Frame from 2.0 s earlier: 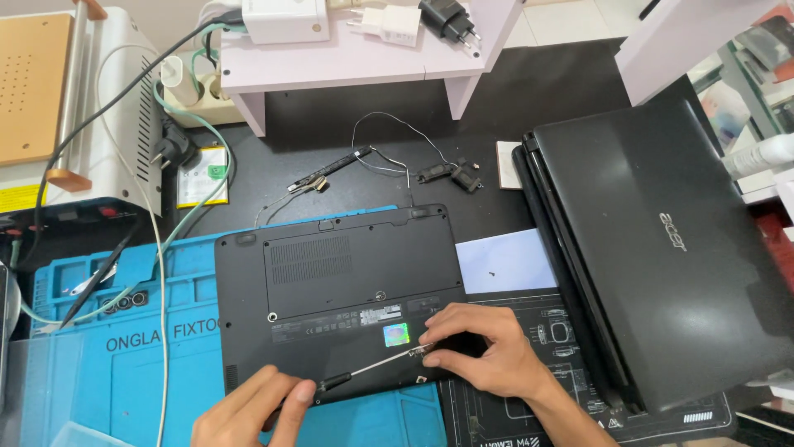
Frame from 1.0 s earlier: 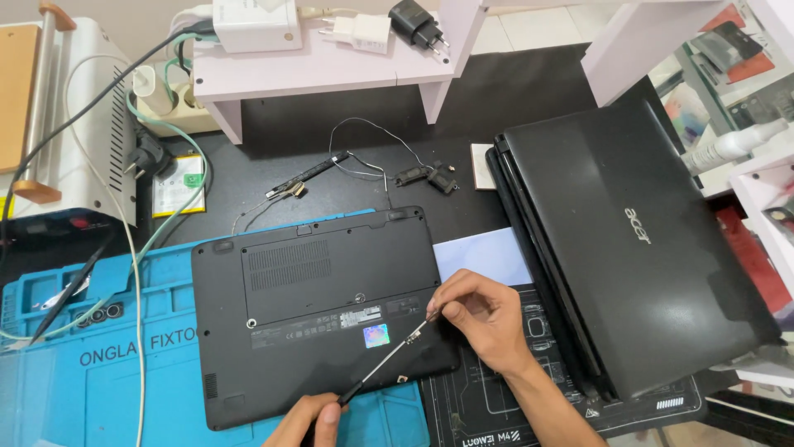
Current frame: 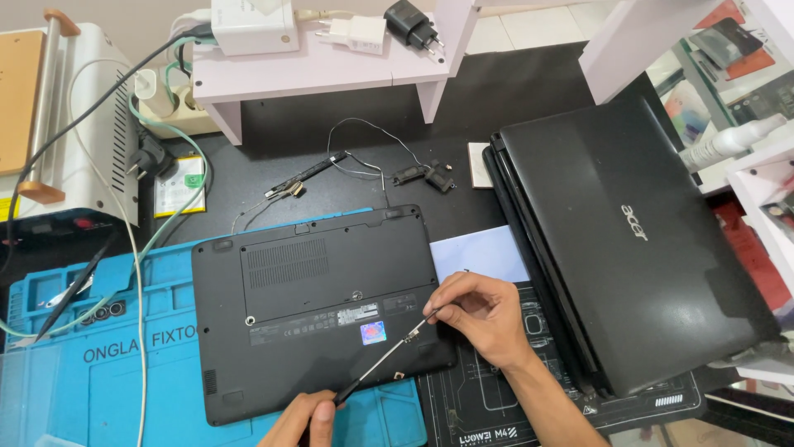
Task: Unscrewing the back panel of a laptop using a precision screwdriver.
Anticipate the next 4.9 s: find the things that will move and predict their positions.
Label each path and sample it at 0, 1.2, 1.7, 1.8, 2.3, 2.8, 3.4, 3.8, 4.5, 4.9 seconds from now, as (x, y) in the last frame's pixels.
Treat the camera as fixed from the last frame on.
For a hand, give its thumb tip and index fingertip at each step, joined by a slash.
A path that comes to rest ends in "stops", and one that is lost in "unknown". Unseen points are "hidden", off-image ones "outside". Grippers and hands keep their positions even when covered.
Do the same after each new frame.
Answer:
black-handled precision screwdriver: (356, 384) (380, 399) (374, 401) (380, 398) (392, 384) (398, 383) hidden hidden (393, 389) hidden
left hand: (326, 396)/(330, 399) (354, 425)/(352, 417) (350, 417)/(343, 432) (357, 432)/(358, 433) (367, 412)/(375, 410) (367, 403)/(384, 411) (372, 418)/(366, 411) (375, 401)/(348, 400) (372, 429)/(370, 429) (395, 431)/(358, 413)
right hand: (437, 313)/(439, 305) (402, 306)/(402, 277) stops

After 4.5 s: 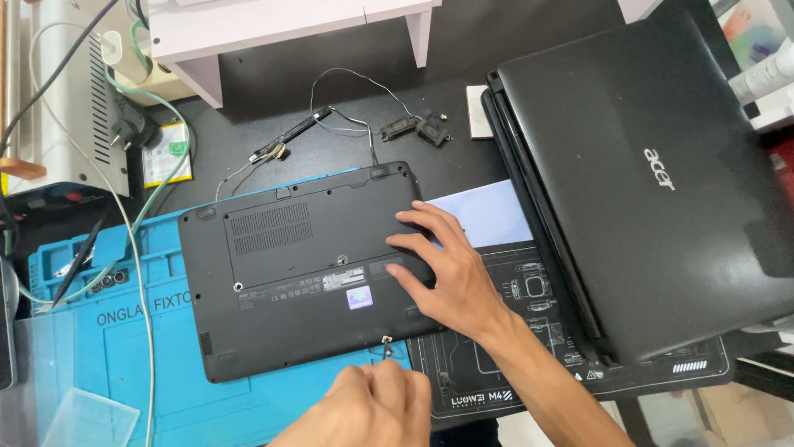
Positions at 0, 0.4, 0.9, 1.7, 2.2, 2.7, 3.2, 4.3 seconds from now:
left hand: (363, 393)/(361, 393) (384, 396)/(346, 378) (371, 386)/(348, 365) (383, 383)/(361, 380) (376, 377)/(353, 376) (383, 375)/(368, 369) (359, 378)/(328, 377) (381, 392)/(354, 367)
right hand: (393, 273)/(391, 243) (393, 270)/(392, 241) (393, 270)/(393, 242) (393, 269)/(393, 241) (393, 272)/(392, 242) (393, 271)/(394, 241) (392, 271)/(392, 242) (410, 311)/(442, 253)

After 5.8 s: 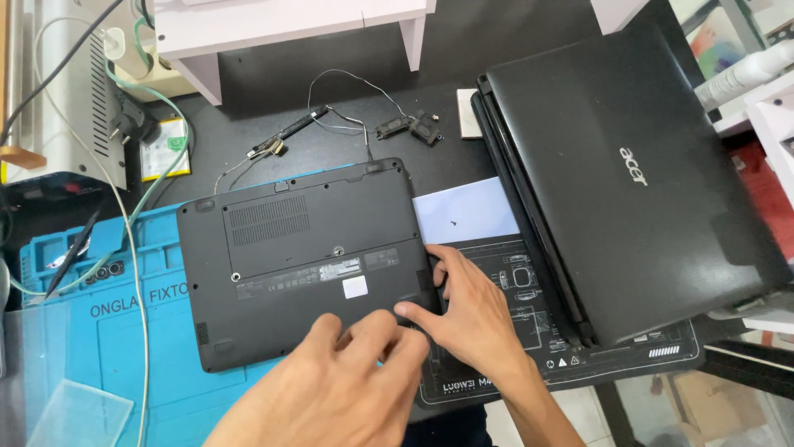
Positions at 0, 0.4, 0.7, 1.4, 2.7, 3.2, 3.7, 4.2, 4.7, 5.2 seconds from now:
black-handled precision screwdriver: hidden (328, 334) (311, 348) (328, 340) (338, 349) (337, 349) (327, 349) (385, 344) hidden hidden
left hand: (386, 396)/(373, 361) (280, 373)/(277, 348) (279, 367)/(246, 367) (298, 364)/(271, 352) (313, 359)/(302, 359) (313, 361)/(302, 357) (297, 361)/(284, 354) (369, 360)/(346, 355) (419, 355)/(409, 352) (458, 356)/(444, 340)
right hand: (399, 314)/(428, 248) (388, 337)/(386, 296) (382, 348)/(380, 323) (402, 326)/(398, 318) (446, 274)/(442, 273) (428, 289)/(427, 287) (427, 303)/(426, 287) (426, 259)/(433, 226) stops

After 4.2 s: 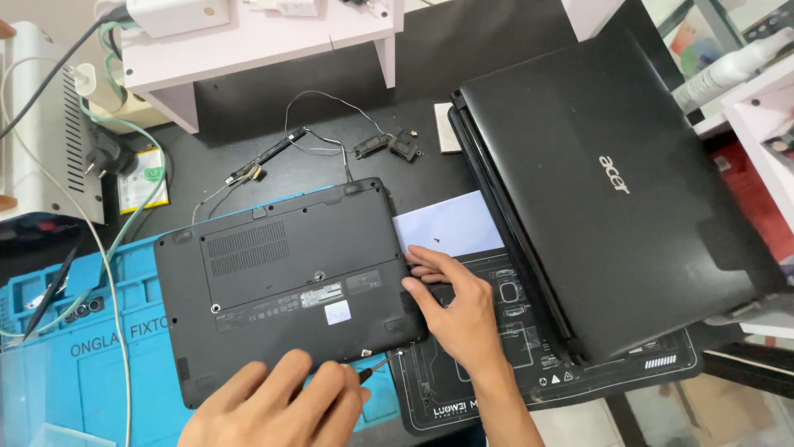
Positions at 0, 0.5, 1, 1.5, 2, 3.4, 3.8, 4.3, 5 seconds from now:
left hand: (350, 392)/(326, 389) (398, 386)/(386, 384) (439, 385)/(422, 370) (427, 372)/(411, 357) (446, 382)/(416, 316) (440, 356)/(420, 329) (446, 366)/(419, 340) (458, 381)/(431, 344) (437, 357)/(408, 309)

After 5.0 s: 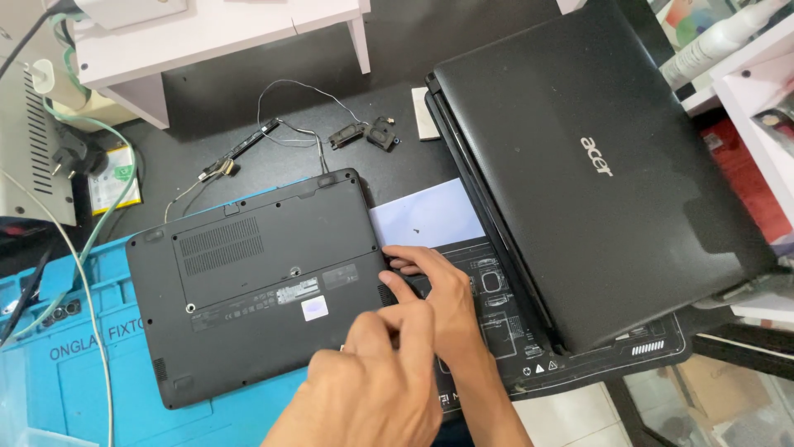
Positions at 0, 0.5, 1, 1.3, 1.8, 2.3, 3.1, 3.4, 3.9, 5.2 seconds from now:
black-handled precision screwdriver: hidden hidden hidden hidden hidden hidden (193, 256) (200, 255) (206, 255) (210, 254)
left hand: (409, 360)/(379, 312) (430, 379)/(398, 350) (438, 367)/(399, 332) (433, 385)/(396, 349) (415, 399)/(383, 353) (351, 383)/(342, 348) (144, 263)/(141, 261) (161, 264)/(157, 258) stops
right hand: (383, 276)/(389, 245) (383, 277)/(390, 246) (380, 282)/(386, 259) (384, 279)/(391, 252) (381, 279)/(388, 250) (388, 271)/(380, 251) (305, 264)/(294, 247) (309, 272)/(302, 246) (311, 267)/(304, 248) (313, 259)/(304, 242)

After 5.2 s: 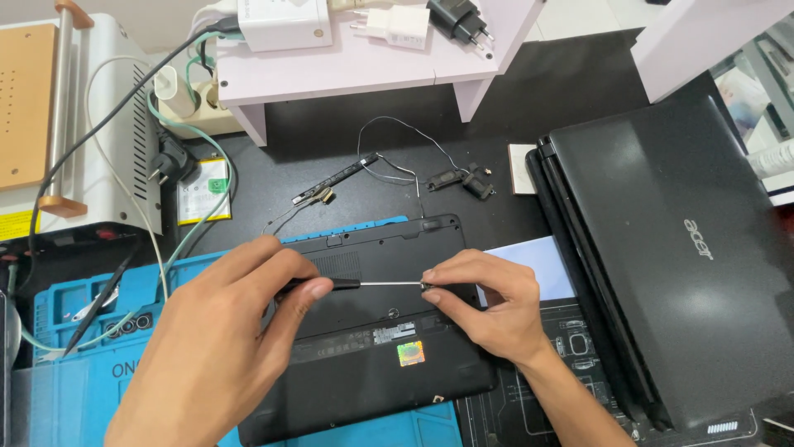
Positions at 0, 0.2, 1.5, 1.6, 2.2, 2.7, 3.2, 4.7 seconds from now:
black-handled precision screwdriver: (355, 284) (357, 286) (330, 278) (327, 279) (348, 268) (375, 266) (468, 277) hidden
left hand: (318, 291)/(305, 284) (321, 289)/(303, 293) (284, 291)/(270, 283) (282, 289)/(271, 283) (306, 277)/(291, 271) (340, 275)/(324, 266) (434, 306)/(445, 281) (501, 313)/(480, 294)
right hand: (432, 296)/(432, 280) (435, 293)/(438, 280) (453, 265)/(449, 256) (452, 266)/(448, 257) (467, 255)/(463, 250) (472, 262)/(462, 246) (465, 242)/(465, 210) (481, 256)/(472, 208)

